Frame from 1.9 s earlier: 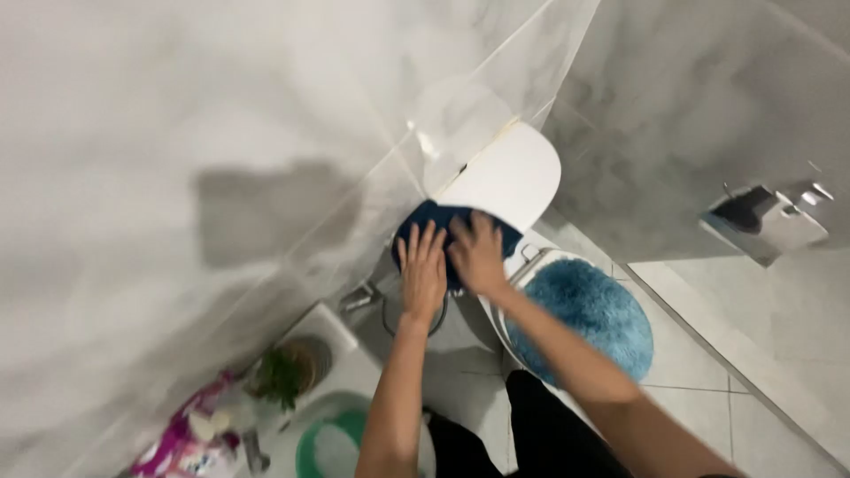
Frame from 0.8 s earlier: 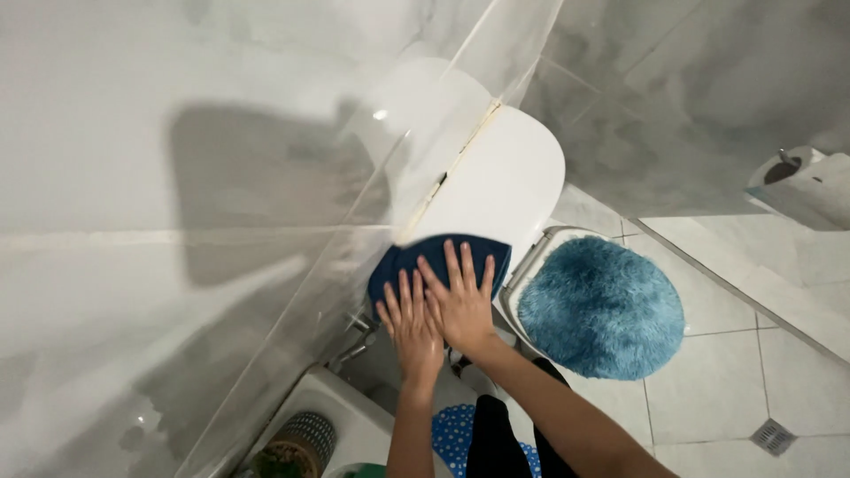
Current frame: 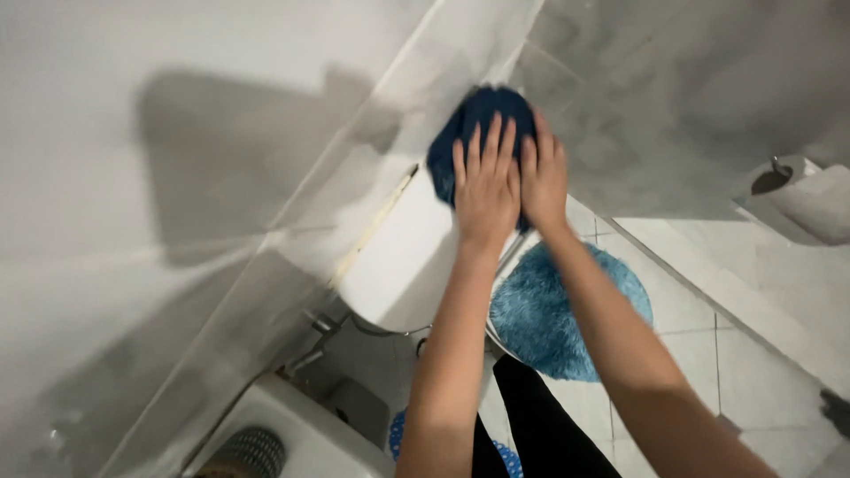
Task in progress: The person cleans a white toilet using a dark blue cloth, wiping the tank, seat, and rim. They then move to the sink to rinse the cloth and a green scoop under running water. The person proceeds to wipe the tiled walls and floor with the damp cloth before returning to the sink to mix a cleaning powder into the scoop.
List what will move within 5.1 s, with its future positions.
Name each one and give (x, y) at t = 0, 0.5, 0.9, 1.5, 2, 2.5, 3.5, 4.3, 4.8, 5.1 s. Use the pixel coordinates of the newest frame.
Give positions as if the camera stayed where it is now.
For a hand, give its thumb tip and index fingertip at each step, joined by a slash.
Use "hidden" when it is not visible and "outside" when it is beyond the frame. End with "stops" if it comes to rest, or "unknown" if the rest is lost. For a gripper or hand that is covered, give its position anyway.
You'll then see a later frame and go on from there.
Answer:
dark blue cloth: (483, 143) (444, 206) (487, 100) (477, 158) (486, 141) (498, 161) (484, 115) (437, 164) (639, 303) (625, 324)
toilet lid with fluffy blue cover: (568, 312) (568, 312) (568, 312) (568, 312) (568, 312) (568, 312) (568, 312) (568, 312) (515, 308) (515, 316)
left hand: (515, 163)/(515, 122) (446, 241)/(429, 205) (493, 124)/(476, 89) (480, 199)/(476, 177) (505, 166)/(487, 140) (469, 191)/(462, 189) (453, 157)/(460, 149) (406, 238)/(410, 216) (477, 395)/(459, 394) (489, 396)/(467, 396)
right hand: (523, 138)/(533, 107) (441, 229)/(436, 191) (485, 95)/(493, 51) (494, 163)/(525, 126) (508, 190)/(520, 138) (511, 174)/(494, 159) (498, 102)/(484, 77) (465, 162)/(447, 159) (661, 281)/(648, 277) (644, 304)/(625, 302)

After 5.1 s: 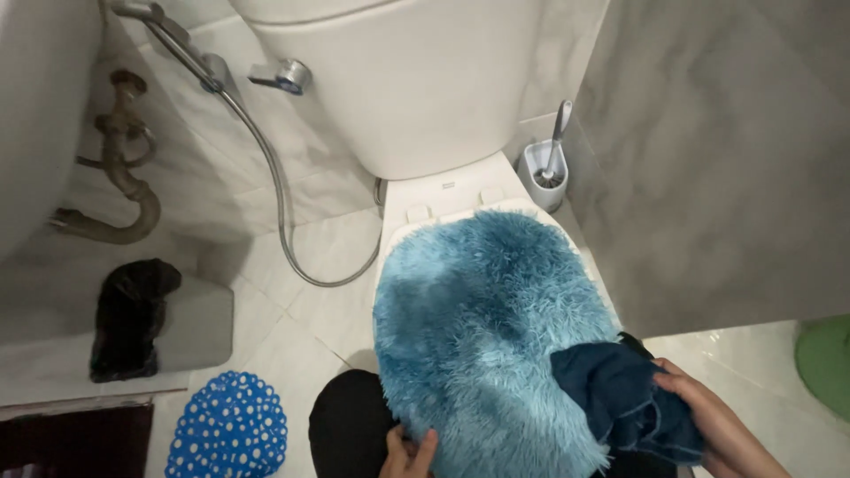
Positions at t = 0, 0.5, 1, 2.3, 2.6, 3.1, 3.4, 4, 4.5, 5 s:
dark blue cloth: (627, 398) (630, 367) (682, 246) (491, 254) (487, 356) (479, 273) (488, 252) (655, 339) (641, 292) (659, 447)
toilet lid with fluffy blue cover: (494, 348) (489, 334) (517, 269) (544, 121) stops
left hand: (432, 439)/(410, 431) (412, 408)/(406, 384) (351, 302)/(393, 290) (462, 269)/(469, 250) (462, 365)/(457, 354) (478, 266)/(482, 239) (509, 245)/(513, 219) (644, 347)/(675, 325) (659, 269)/(660, 258) outside/(667, 452)
right hand: (661, 375)/(637, 371) (680, 353)/(641, 335) (733, 250)/(725, 247) (468, 286)/(467, 251) (479, 399)/(466, 356) (463, 290)/(467, 261) (508, 262)/(499, 243) (667, 384)/(653, 343) (643, 290)/(653, 261) outside

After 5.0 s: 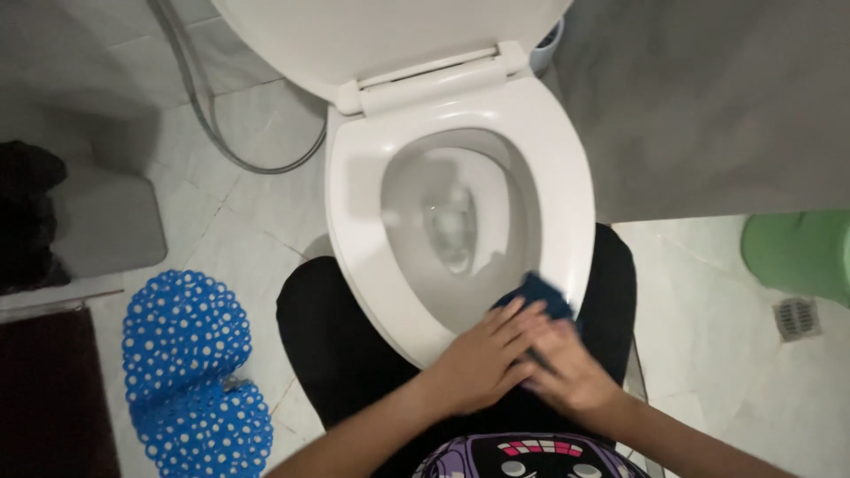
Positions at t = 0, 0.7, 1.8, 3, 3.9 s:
dark blue cloth: (535, 316) (369, 205) (248, 37) (347, 126) (325, 13)
left hand: (533, 370)/(541, 322) (355, 197)/(362, 165) (215, 78)/(221, 41) (325, 184)/(308, 162) (318, 92)/(282, 12)
right hand: (529, 380)/(525, 358) (336, 229)/(343, 172) (251, 101)/(218, 45) (341, 153)/(311, 157) (341, 48)/(297, 10)

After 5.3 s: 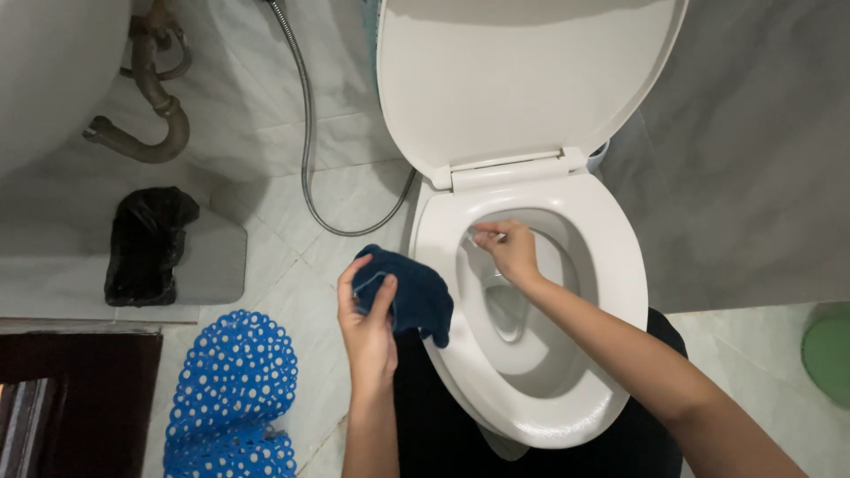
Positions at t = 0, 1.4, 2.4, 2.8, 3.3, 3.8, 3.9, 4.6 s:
dark blue cloth: (405, 292) (405, 300) hidden hidden hidden hidden hidden outside
left hand: (397, 276)/(367, 255) (398, 294)/(368, 272) unknown

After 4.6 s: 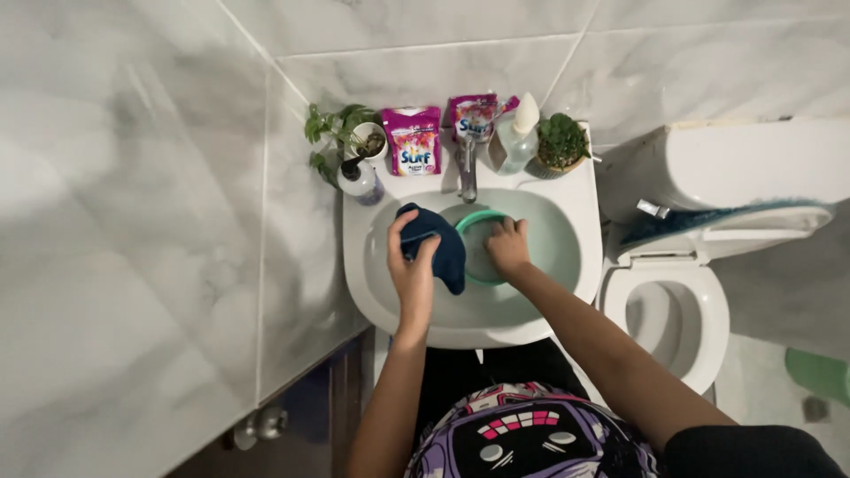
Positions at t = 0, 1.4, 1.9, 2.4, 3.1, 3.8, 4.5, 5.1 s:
dark blue cloth: (434, 244) (644, 286) (802, 374) outside outside outside (836, 175) (830, 206)
toilet lid with fluffy blue cover: (728, 231) (728, 231) (728, 231) (728, 231) (728, 231) (728, 231) (728, 231) outside
left hand: (442, 236)/(416, 210) (684, 271)/(665, 238) (790, 354)/(814, 343) outside outside outside (804, 192)/(809, 170) (829, 210)/(781, 212)
right hand: (491, 244)/(491, 245) (618, 311)/(632, 280) (808, 405)/(823, 383) outside outside outside (803, 195)/(805, 170) outside

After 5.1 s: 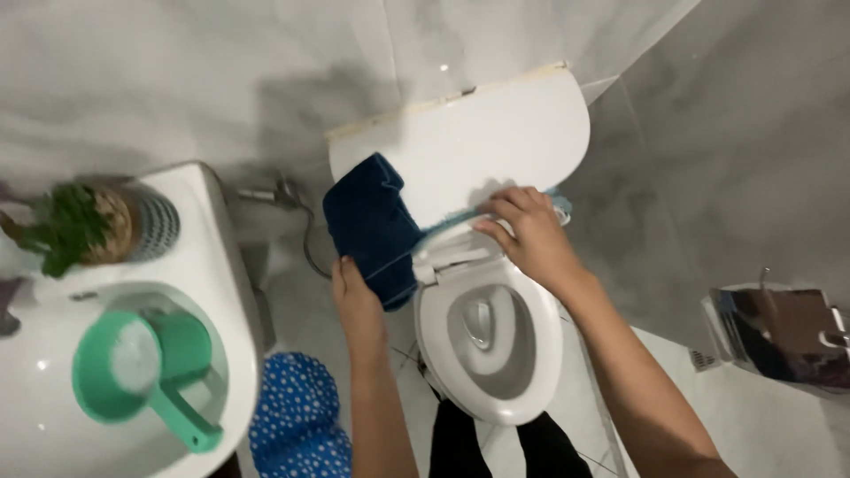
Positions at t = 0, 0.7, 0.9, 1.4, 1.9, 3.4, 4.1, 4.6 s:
dark blue cloth: (373, 228) (429, 375) (448, 383) (464, 357) (462, 334) outside hidden hidden
toilet lid with fluffy blue cover: (481, 232) (477, 321) (484, 330) (487, 318) (482, 290) (381, 305) stops
left hand: (345, 247)/(336, 248) (413, 392)/(417, 371) (441, 401)/(434, 384) (451, 375)/(444, 366) (454, 351)/(442, 340) outside unknown
right hand: (473, 230)/(473, 214) (515, 403)/(489, 370) (523, 425)/(497, 396) (535, 357)/(569, 327) (533, 348)/(561, 315) outside unknown

